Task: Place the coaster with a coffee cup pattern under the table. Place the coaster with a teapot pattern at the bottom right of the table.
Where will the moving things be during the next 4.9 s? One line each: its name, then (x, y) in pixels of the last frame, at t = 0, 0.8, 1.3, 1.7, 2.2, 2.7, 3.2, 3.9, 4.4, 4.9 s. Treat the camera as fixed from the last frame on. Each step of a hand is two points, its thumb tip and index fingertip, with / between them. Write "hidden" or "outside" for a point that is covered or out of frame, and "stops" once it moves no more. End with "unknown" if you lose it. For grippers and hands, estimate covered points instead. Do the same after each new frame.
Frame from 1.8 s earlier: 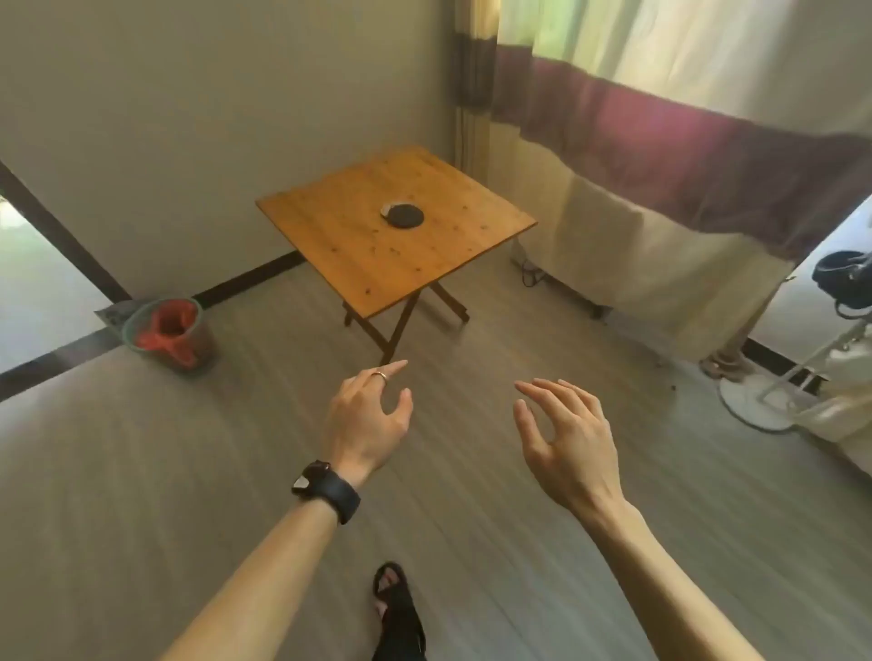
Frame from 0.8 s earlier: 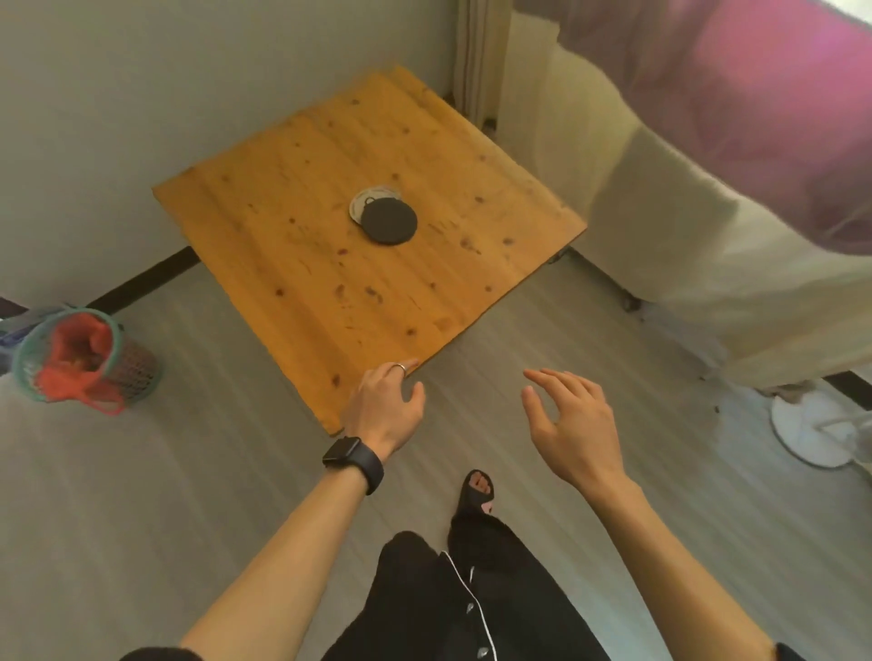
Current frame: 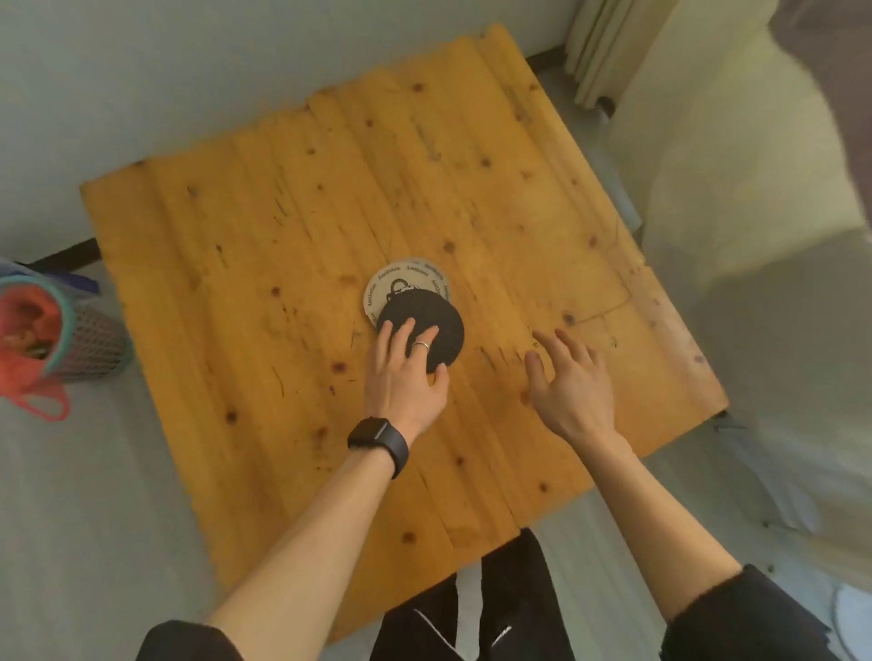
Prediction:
brown coffee cup coaster: (421, 328) (421, 327) (448, 296) (489, 372) (495, 470) (489, 469) (495, 473) stops
left hand: (440, 364)/(430, 327) (446, 352)/(433, 319) (415, 276)/(420, 264) (451, 364)/(455, 351) (464, 479)/(452, 477) (456, 474)/(447, 479) (466, 476)/(451, 481) (467, 488)/(456, 469) (460, 355)/(433, 326) (436, 361)/(420, 331)
right hand: (531, 351)/(537, 333) (510, 334)/(523, 301) (508, 337)/(520, 301) (535, 351)/(513, 363) (525, 451)/(528, 443) (520, 444)/(525, 446) (528, 453)/(530, 450) (526, 453)/(526, 440) (496, 372)/(505, 337) (487, 377)/(499, 329)

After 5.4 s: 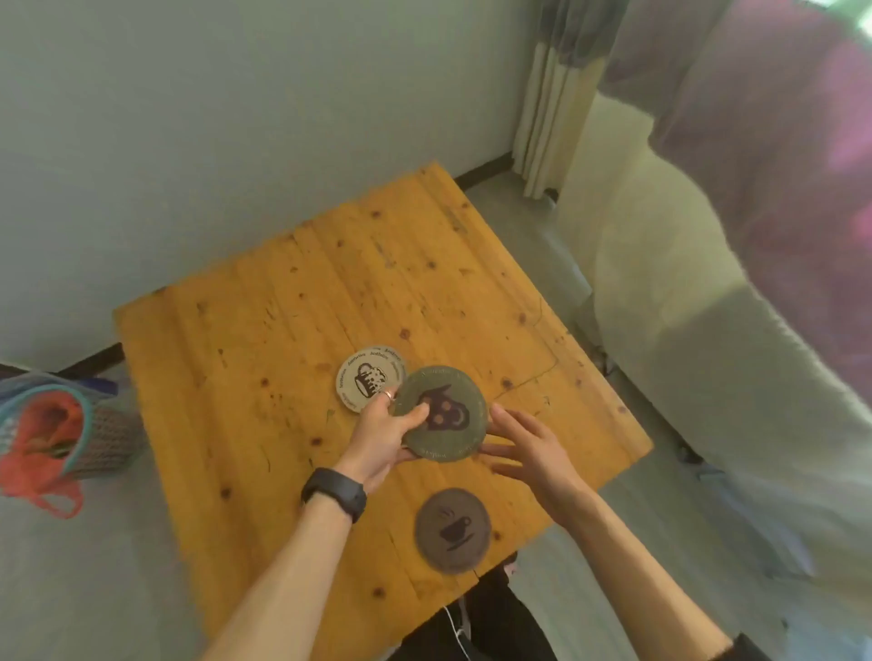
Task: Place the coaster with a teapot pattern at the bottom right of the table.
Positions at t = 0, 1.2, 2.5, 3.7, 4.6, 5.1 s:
green dotted teapot coaster: (440, 413) (836, 423) (528, 280) (496, 285) stops
left hand: (427, 404)/(420, 384) (801, 406)/(766, 403) (541, 304)/(530, 316) (513, 302)/(511, 310) (512, 308)/(511, 316) (525, 304)/(502, 312)
right hand: (490, 405)/(486, 411) outside (526, 248)/(519, 252) (482, 263)/(480, 264) (483, 269)/(483, 266) (487, 266)/(486, 268)

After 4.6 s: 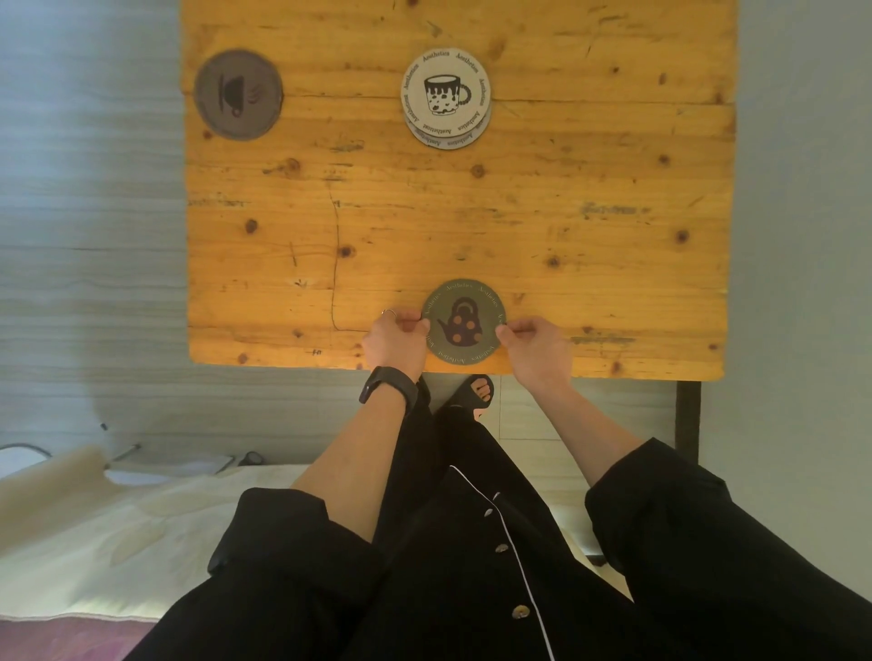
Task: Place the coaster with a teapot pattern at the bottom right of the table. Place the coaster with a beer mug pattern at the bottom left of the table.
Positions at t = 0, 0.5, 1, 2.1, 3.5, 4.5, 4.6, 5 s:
cream beer mug coaster: (446, 94) (446, 94) (446, 94) (448, 82) (868, 452) (826, 114) (789, 101) (705, 69)
left hand: (423, 318)/(417, 314) (417, 335)/(429, 307) (437, 217)/(434, 189) (420, 108)/(441, 97) (862, 433)/(827, 417) (793, 123)/(754, 147) (760, 116)/(722, 146) (694, 102)/(684, 120)
right hand: (500, 322)/(505, 327) (500, 329)/(499, 328) (506, 245)/(523, 210) (500, 239)/(529, 193) outside outside/(856, 89) (836, 58)/(815, 72) (712, 29)/(697, 29)

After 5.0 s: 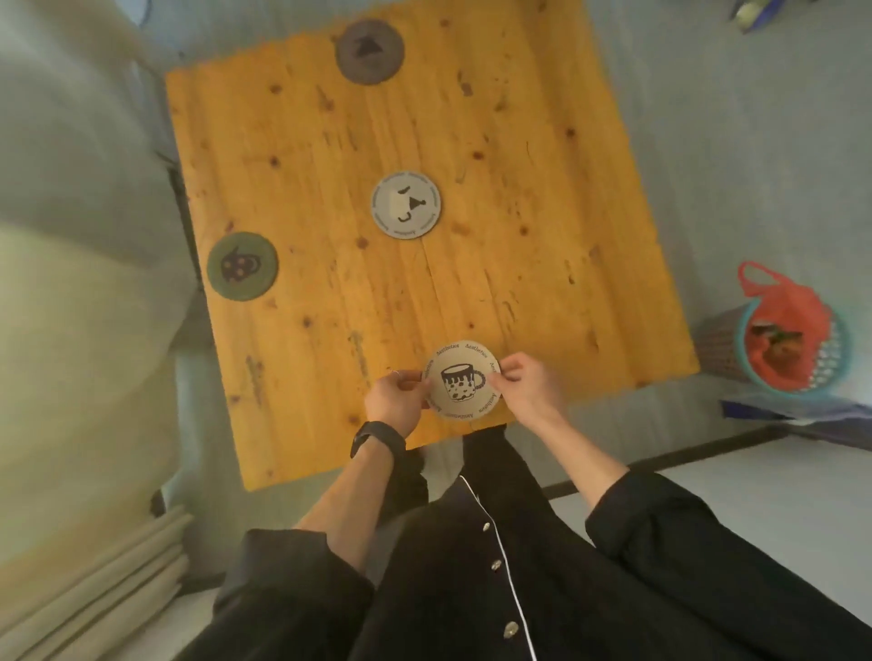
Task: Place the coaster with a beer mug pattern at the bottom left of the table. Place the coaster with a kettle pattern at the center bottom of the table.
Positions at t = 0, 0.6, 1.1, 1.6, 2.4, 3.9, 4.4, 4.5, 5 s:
gray kettle coaster: (406, 204) (406, 204) (406, 204) (406, 204) (406, 204) (585, 401) (800, 352) (843, 340) (816, 249)
left hand: (430, 378)/(424, 380) (425, 383)/(421, 382) (424, 378)/(421, 378) (425, 376)/(420, 374) (406, 225)/(385, 208) (565, 382)/(552, 374) (777, 347)/(753, 343) (816, 333)/(793, 333) (786, 249)/(763, 261)
right hand: (488, 373)/(497, 368) (492, 380)/(498, 376) (488, 374)/(495, 370) (488, 374)/(492, 370) (465, 294)/(482, 252) (620, 410)/(613, 401) (852, 364)/(846, 366) outside outside

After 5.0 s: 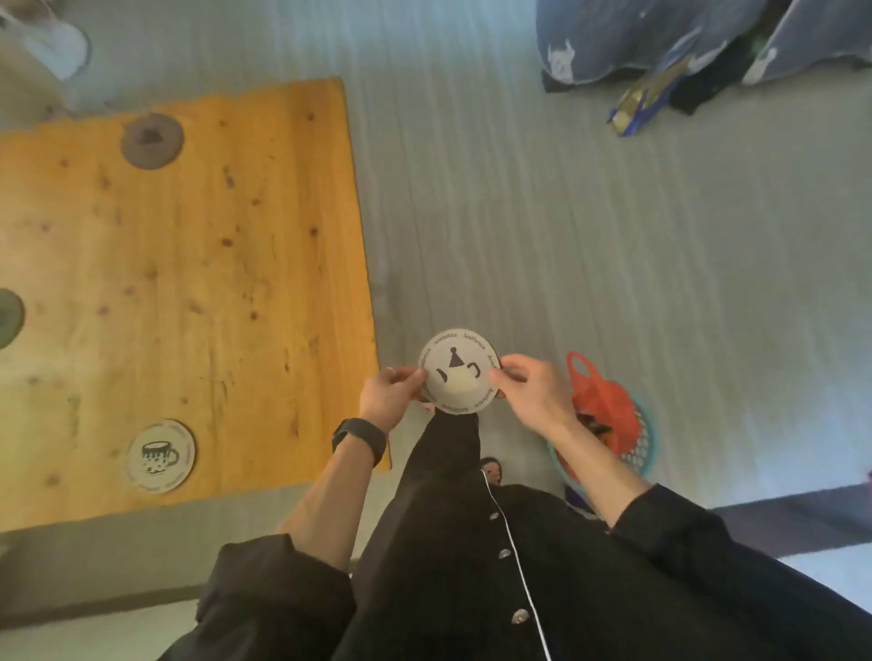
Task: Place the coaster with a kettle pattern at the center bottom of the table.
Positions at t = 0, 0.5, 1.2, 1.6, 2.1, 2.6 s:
gray kettle coaster: (459, 371) (363, 260) (313, 263) stops
left hand: (423, 368)/(421, 375) (326, 275)/(338, 287) (306, 293)/(305, 295) (302, 293)/(306, 296) (303, 297)/(308, 302) (301, 297)/(294, 294)
right hand: (488, 371)/(487, 370) (380, 237)/(386, 238) (306, 230)/(312, 232) (303, 236)/(308, 236) (305, 241)/(309, 238) (303, 239)/(301, 236)

